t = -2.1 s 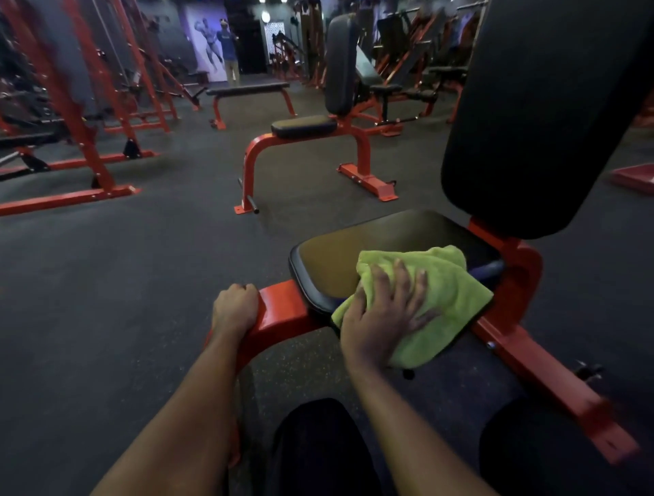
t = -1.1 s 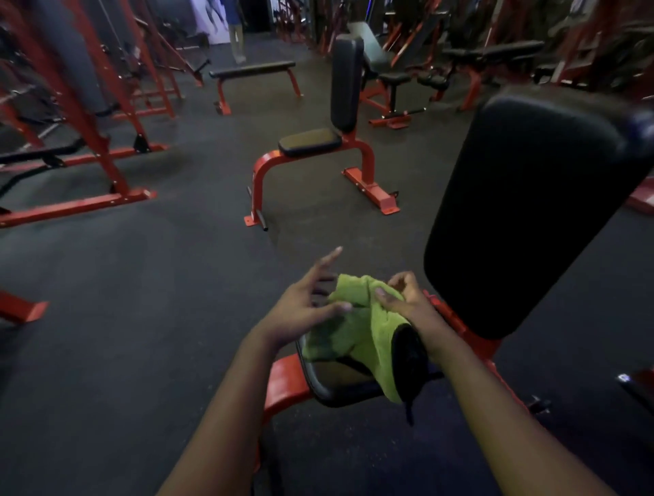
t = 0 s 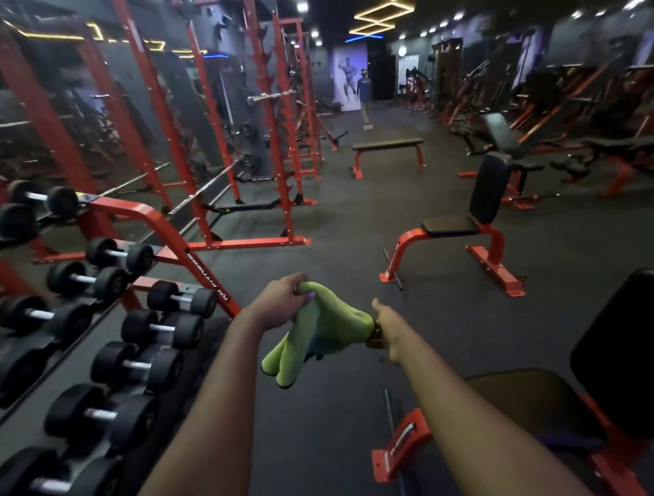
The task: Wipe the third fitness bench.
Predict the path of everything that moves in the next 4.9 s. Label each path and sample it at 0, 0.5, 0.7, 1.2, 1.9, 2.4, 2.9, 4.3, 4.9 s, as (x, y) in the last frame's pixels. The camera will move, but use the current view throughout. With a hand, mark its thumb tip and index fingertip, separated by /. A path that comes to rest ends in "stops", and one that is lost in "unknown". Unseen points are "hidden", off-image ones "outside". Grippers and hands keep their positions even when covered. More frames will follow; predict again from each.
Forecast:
green microfiber cloth: (319, 327) (284, 296) (296, 263) (325, 225) (389, 195) (422, 202) (432, 220) stops
left hand: (312, 290)/(309, 290) (248, 277)/(267, 268) (270, 257)/(275, 256) (312, 209)/(310, 206) (378, 186)/(376, 184) (411, 197)/(409, 196) (414, 220)/(413, 223) (411, 227)/(409, 232) (411, 228)/(408, 233)
right hand: (371, 300)/(360, 323) (312, 271)/(323, 257) (319, 241)/(318, 233) (347, 216)/(347, 211) (409, 192)/(408, 189) (438, 200)/(436, 199) (424, 221)/(430, 216) (426, 214)/(427, 213) (429, 222)/(429, 220)

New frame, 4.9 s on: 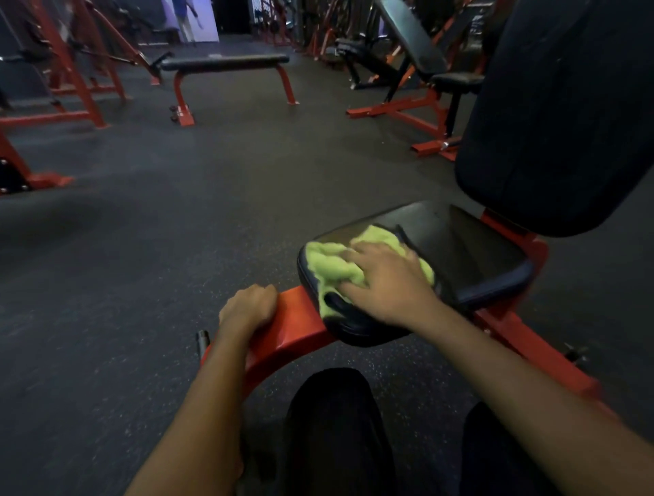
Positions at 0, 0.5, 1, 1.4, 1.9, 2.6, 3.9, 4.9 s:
green microfiber cloth: (358, 271) (435, 268) (396, 215) (354, 215) (321, 233) (327, 259) (476, 275) (451, 237)
left hand: (264, 288)/(259, 300) (287, 281)/(282, 289) (284, 274)/(280, 284) (258, 286)/(255, 304) (235, 287)/(239, 297) (245, 287)/(248, 299) (309, 218)/(318, 236) (309, 230)/(314, 245)
right hand: (335, 282)/(334, 255) (419, 277)/(411, 250) (383, 222)/(373, 208) (334, 209)/(350, 206) (302, 230)/(320, 230) (291, 283)/(295, 272) (448, 270)/(469, 252) (415, 245)/(421, 225)

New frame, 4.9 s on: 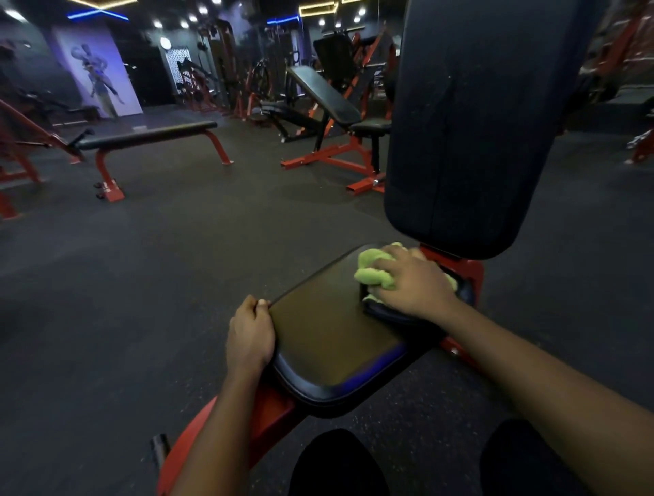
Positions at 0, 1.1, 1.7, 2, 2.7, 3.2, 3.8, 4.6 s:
green microfiber cloth: (396, 278) (384, 186) (352, 195) (317, 184) (324, 160) (283, 181) (284, 198) (289, 176)
left hand: (260, 300)/(269, 314) (351, 121)/(347, 119) (320, 117)/(338, 115) (334, 85)/(354, 77) (295, 115)/(265, 104) (170, 148)/(159, 140) (159, 135)/(137, 151) (257, 90)/(282, 66)
right hand: (367, 293)/(368, 271) (425, 163)/(439, 152) (398, 170)/(401, 190) (357, 155)/(338, 111) (376, 139)/(372, 129) (352, 133)/(367, 126) (367, 108)/(375, 124) (332, 186)/(324, 157)

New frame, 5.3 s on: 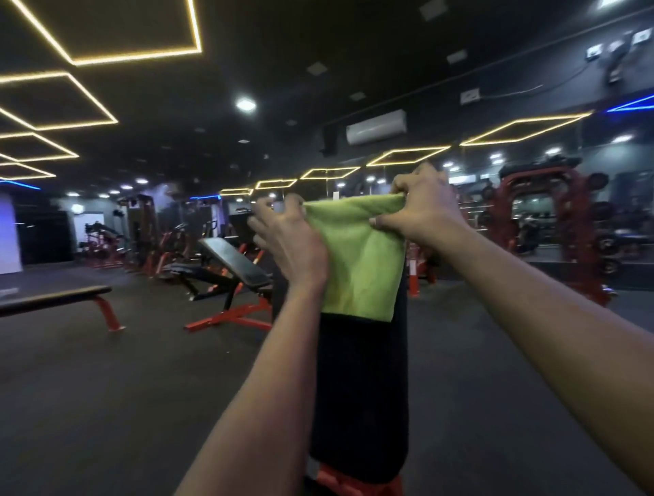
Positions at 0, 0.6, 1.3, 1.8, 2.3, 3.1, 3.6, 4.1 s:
green microfiber cloth: (356, 258) (305, 251) (348, 287) (351, 315) (329, 325) (320, 412) (352, 442) (371, 382)
left hand: (296, 215)/(298, 206) (314, 205)/(289, 208) (389, 251)/(352, 226) (372, 274)/(327, 264) (334, 285)/(295, 288) (304, 377)/(281, 367) (338, 408)/(304, 402) (387, 346)/(349, 321)
right hand: (364, 222)/(385, 201) (402, 219)/(384, 204) (403, 223)/(391, 206) (408, 232)/(401, 212) (408, 238)/(402, 218) (407, 272)/(402, 257) (404, 277)/(396, 268) (406, 280)/(384, 286)

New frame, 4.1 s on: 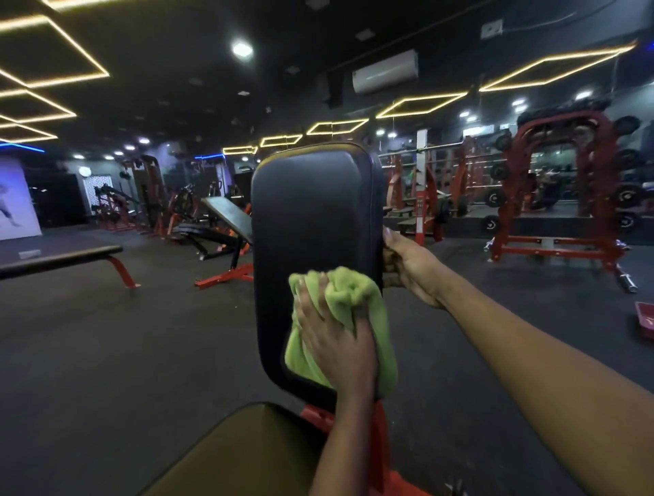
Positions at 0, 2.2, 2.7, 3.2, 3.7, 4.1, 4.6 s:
green microfiber cloth: (340, 327) (263, 277) (287, 329) (316, 391) (329, 282) (360, 204) (365, 256)
left hand: (358, 293)/(321, 270) (250, 247)/(249, 247) unknown
right hand: (383, 228)/(362, 235) (394, 192)/(377, 204) (387, 188)/(376, 195) (372, 252)/(386, 239) (356, 253)/(369, 241) (329, 150)/(372, 128) (344, 228)/(395, 199)

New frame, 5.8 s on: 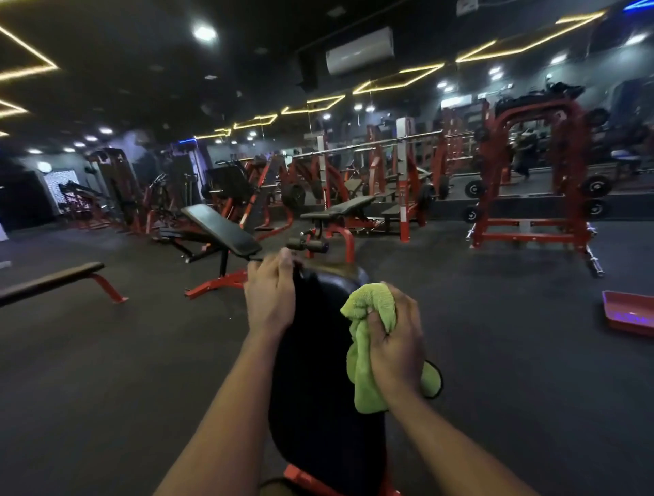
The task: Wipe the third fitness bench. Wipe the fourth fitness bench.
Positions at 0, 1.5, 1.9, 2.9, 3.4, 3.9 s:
green microfiber cloth: (376, 343) (444, 162) (376, 164) (288, 183) (266, 195) (258, 230)
left hand: (281, 252)/(297, 261) (438, 123)/(412, 132) (355, 155)/(346, 158) (277, 168)/(273, 168) (254, 193)/(255, 188) (243, 226)/(245, 227)
right hand: (372, 310)/(383, 286) (437, 142)/(434, 144) (401, 145)/(403, 147) (286, 170)/(291, 173) (262, 191)/(265, 193) (264, 228)/(264, 228)

